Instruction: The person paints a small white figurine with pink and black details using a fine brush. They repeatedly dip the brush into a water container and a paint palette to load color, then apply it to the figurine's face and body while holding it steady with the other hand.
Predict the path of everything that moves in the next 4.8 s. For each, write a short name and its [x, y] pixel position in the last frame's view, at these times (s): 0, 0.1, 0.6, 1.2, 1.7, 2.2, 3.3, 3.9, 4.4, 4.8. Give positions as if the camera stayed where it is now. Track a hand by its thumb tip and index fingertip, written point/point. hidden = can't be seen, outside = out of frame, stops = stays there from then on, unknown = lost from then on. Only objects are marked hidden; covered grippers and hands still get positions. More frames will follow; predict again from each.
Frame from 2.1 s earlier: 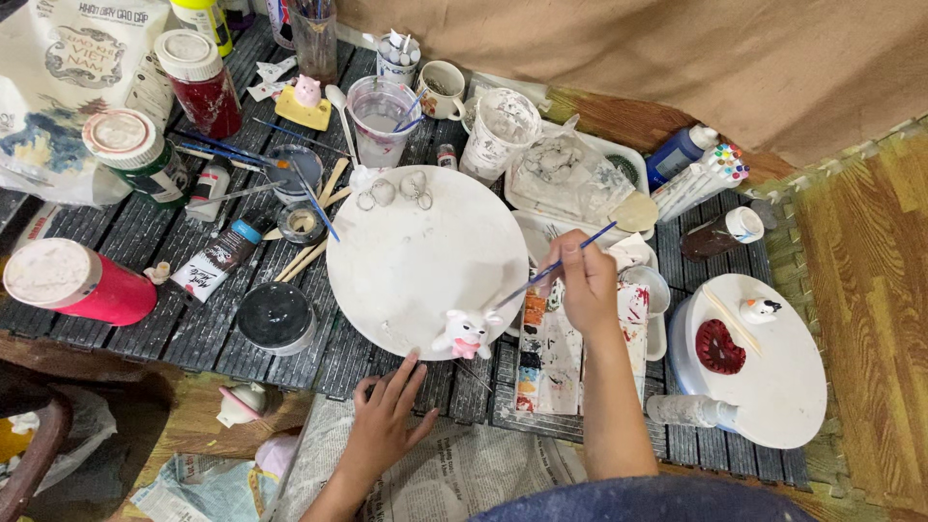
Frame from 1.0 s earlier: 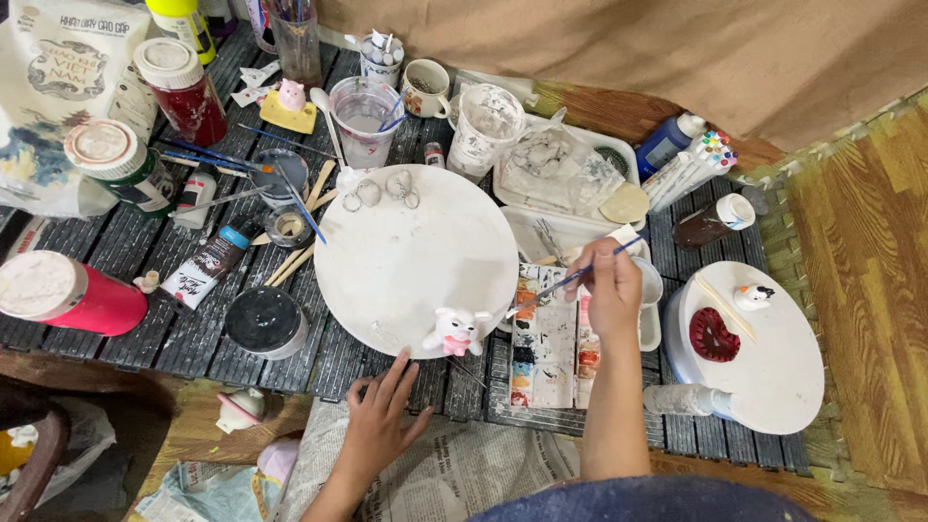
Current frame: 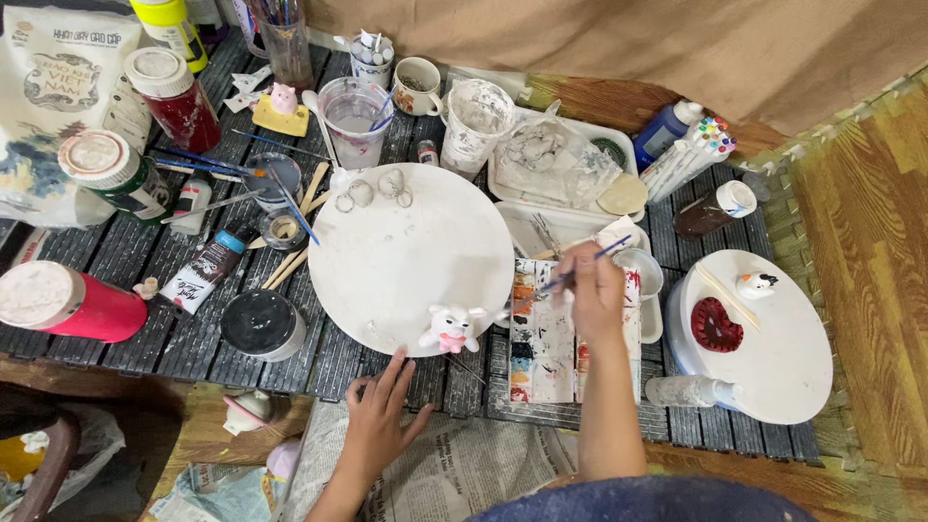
blue-handled paintbrush: [568, 274] [581, 282] [547, 270] [560, 275] [578, 284] [582, 376] [540, 362] [543, 363] [562, 363] [579, 372]
white figurine with pink bow: [451, 329] [451, 329] [451, 329] [451, 329] [451, 329] [451, 329] [451, 329] [451, 329] [461, 322] [485, 303]
left hand: [427, 409]/[408, 365] [428, 409]/[408, 364] [427, 410]/[407, 366] [427, 410]/[407, 364] [428, 409]/[408, 364] [410, 414]/[387, 373] [392, 388]/[370, 346] [391, 387]/[371, 345] [399, 395]/[381, 354] [412, 407]/[403, 372]
right hand: [586, 254]/[567, 270] [610, 257]/[588, 271] [574, 249]/[553, 261] [588, 258]/[566, 269] [597, 272]/[575, 280] [614, 382]/[600, 383] [563, 370]/[556, 368] [568, 368]/[560, 366] [584, 373]/[580, 369] [608, 383]/[604, 379]

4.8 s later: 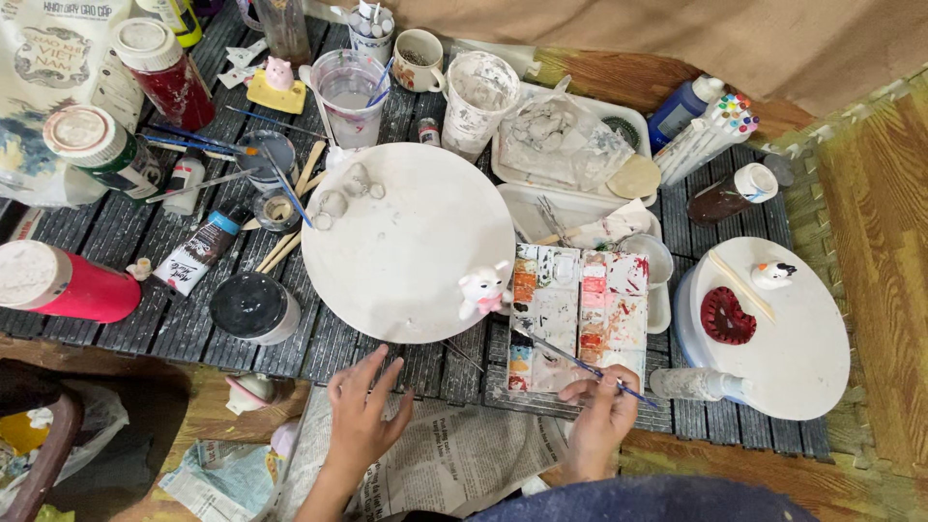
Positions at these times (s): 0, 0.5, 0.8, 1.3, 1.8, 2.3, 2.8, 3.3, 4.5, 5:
blue-handled paintbrush: [580, 364] [580, 366] [591, 369] [599, 370] [643, 405] [639, 404] [604, 374] [547, 366] [595, 369] [699, 424]
white figurine with pink bow: [484, 291] [494, 275] [494, 283] [453, 312] [434, 322] [448, 317] stops
left hand: [407, 396]/[397, 361] [419, 400]/[412, 360] [411, 391]/[397, 351] [406, 395]/[391, 356] [406, 393]/[381, 348] [414, 393]/[396, 347] [416, 395]/[397, 348] [418, 395]/[402, 351] stops
right hand: [610, 377]/[606, 373] [605, 373]/[597, 371] [618, 379]/[611, 376] [628, 389]/[622, 382] [675, 429]/[666, 421] [655, 418]/[647, 410] [625, 392]/[611, 379] [570, 372]/[557, 373] [622, 380]/[608, 375] [711, 429]/[703, 425]

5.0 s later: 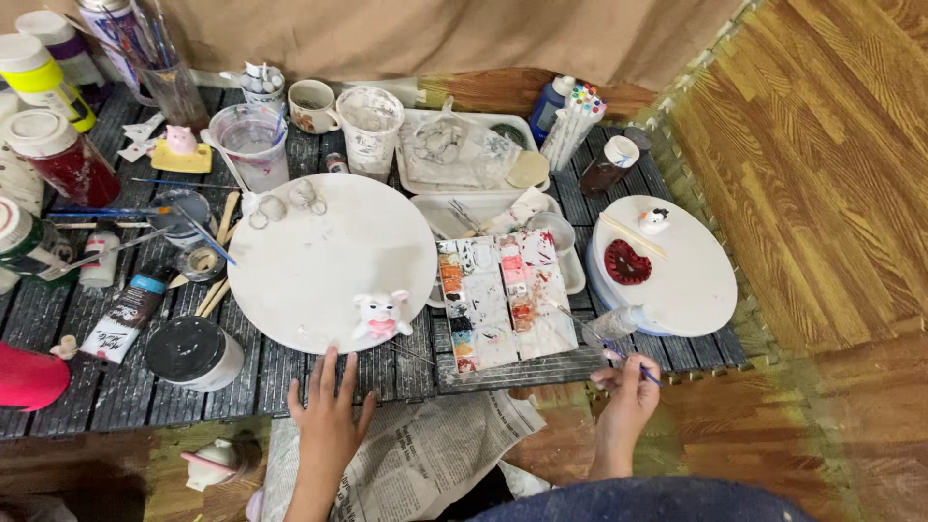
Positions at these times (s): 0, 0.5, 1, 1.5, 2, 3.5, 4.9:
blue-handled paintbrush: [624, 360] [492, 284] [268, 174] [224, 152] [252, 160] hidden [221, 187]
left hand: [372, 396]/[350, 357] [336, 400]/[324, 367] [303, 381]/[302, 366] [138, 393]/[130, 382] [92, 261]/[84, 248] [113, 307]/[93, 285] [281, 406]/[281, 393]
right hand: [633, 361]/[627, 360] [536, 296]/[525, 293] [306, 168]/[299, 165] [194, 161]/[199, 166] [212, 191]/[237, 194] [405, 219]/[390, 211] [554, 351]/[548, 350]

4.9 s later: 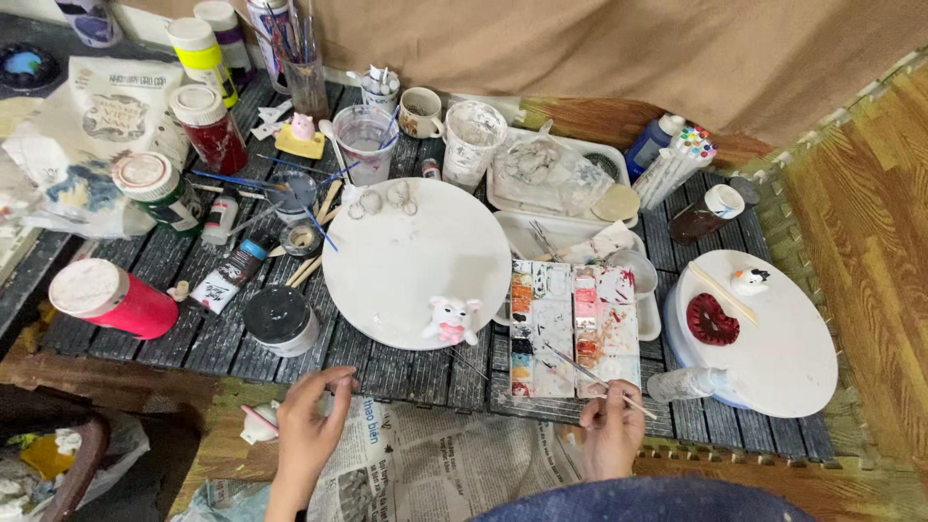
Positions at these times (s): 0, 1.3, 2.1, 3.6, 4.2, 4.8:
fine wooden-handled paintbrush: [600, 383] [515, 393] [440, 409] [332, 355] [340, 387] [377, 377]
crumpled paint-stained tissue: [606, 241] [595, 249] [490, 363] [327, 340] stops
left hand: [347, 385]/[349, 373] [517, 389]/[516, 398] [431, 428]/[427, 419] [331, 377]/[327, 372] [344, 404]/[335, 397] [336, 390]/[320, 362]
right hand: [617, 388]/[610, 385] [607, 240]/[620, 229] [527, 358]/[542, 330] [349, 380]/[341, 358] [345, 395]/[327, 383] [356, 368]/[349, 362]

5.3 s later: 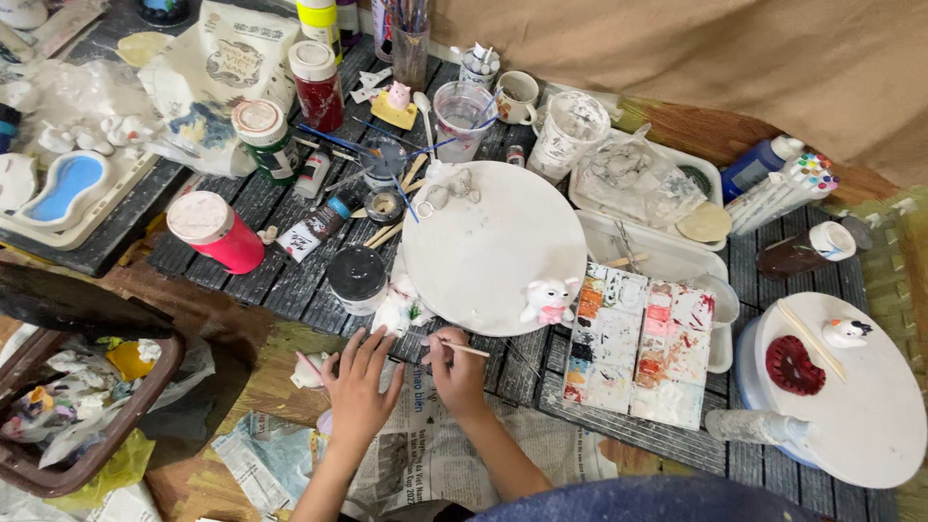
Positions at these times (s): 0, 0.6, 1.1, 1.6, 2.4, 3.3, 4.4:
fine wooden-handled paintbrush: [455, 347] [718, 486] [712, 481] [710, 470] [725, 475] [582, 352] [576, 346]
white figurine with pink bow: [548, 302] [548, 302] [548, 302] [548, 302] [548, 302] [532, 312] [519, 318]
left hand: [399, 367]/[388, 337] [508, 430]/[514, 386] [545, 485]/[553, 410] [546, 492]/[553, 406] [545, 481]/[549, 404] [490, 360]/[469, 317] [494, 359]/[480, 317]
right hand: [435, 341]/[432, 340] [697, 451]/[684, 452] [694, 445]/[698, 444] [693, 435]/[697, 435] [712, 445]/[710, 443] [576, 346]/[577, 348] [560, 334]/[562, 339]

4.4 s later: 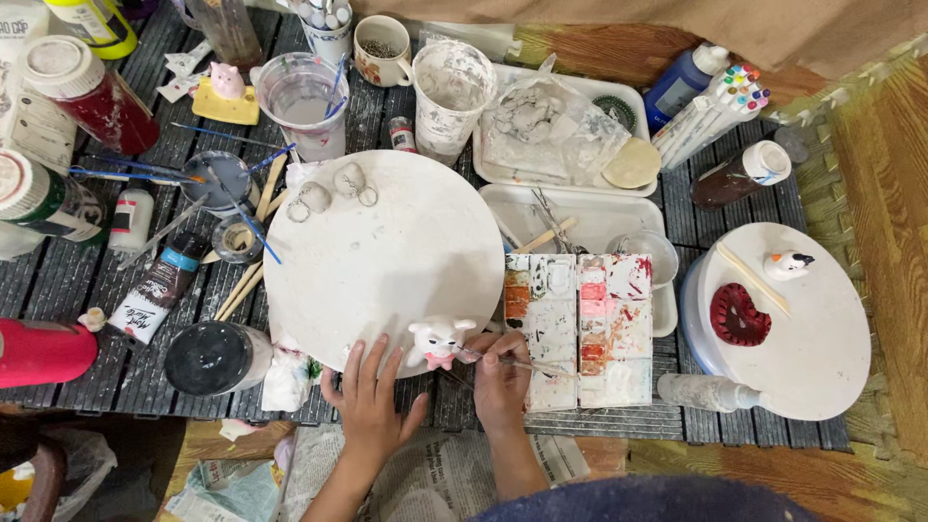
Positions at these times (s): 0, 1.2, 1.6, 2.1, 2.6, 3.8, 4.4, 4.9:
fine wooden-handled paintbrush: [510, 361] [509, 360] [510, 360] [607, 436] [663, 445] [646, 422] [677, 437] [695, 445]
white figurine with pink bow: [439, 344] [438, 343] [438, 343] [440, 335] [444, 319] [458, 315] [445, 333] [443, 334]
left hand: [424, 390]/[395, 350] [424, 390]/[395, 350] [424, 390]/[396, 350] [424, 385]/[396, 347] [416, 400]/[394, 367] [424, 418]/[417, 390] [402, 415]/[395, 400] [401, 414]/[393, 401]
right hand: [489, 353]/[494, 354] [486, 354]/[493, 353] [488, 354]/[494, 352] [558, 394]/[564, 392] [622, 399]/[627, 399] [606, 389]/[605, 382] [646, 403]/[638, 401] [659, 408]/[660, 405]

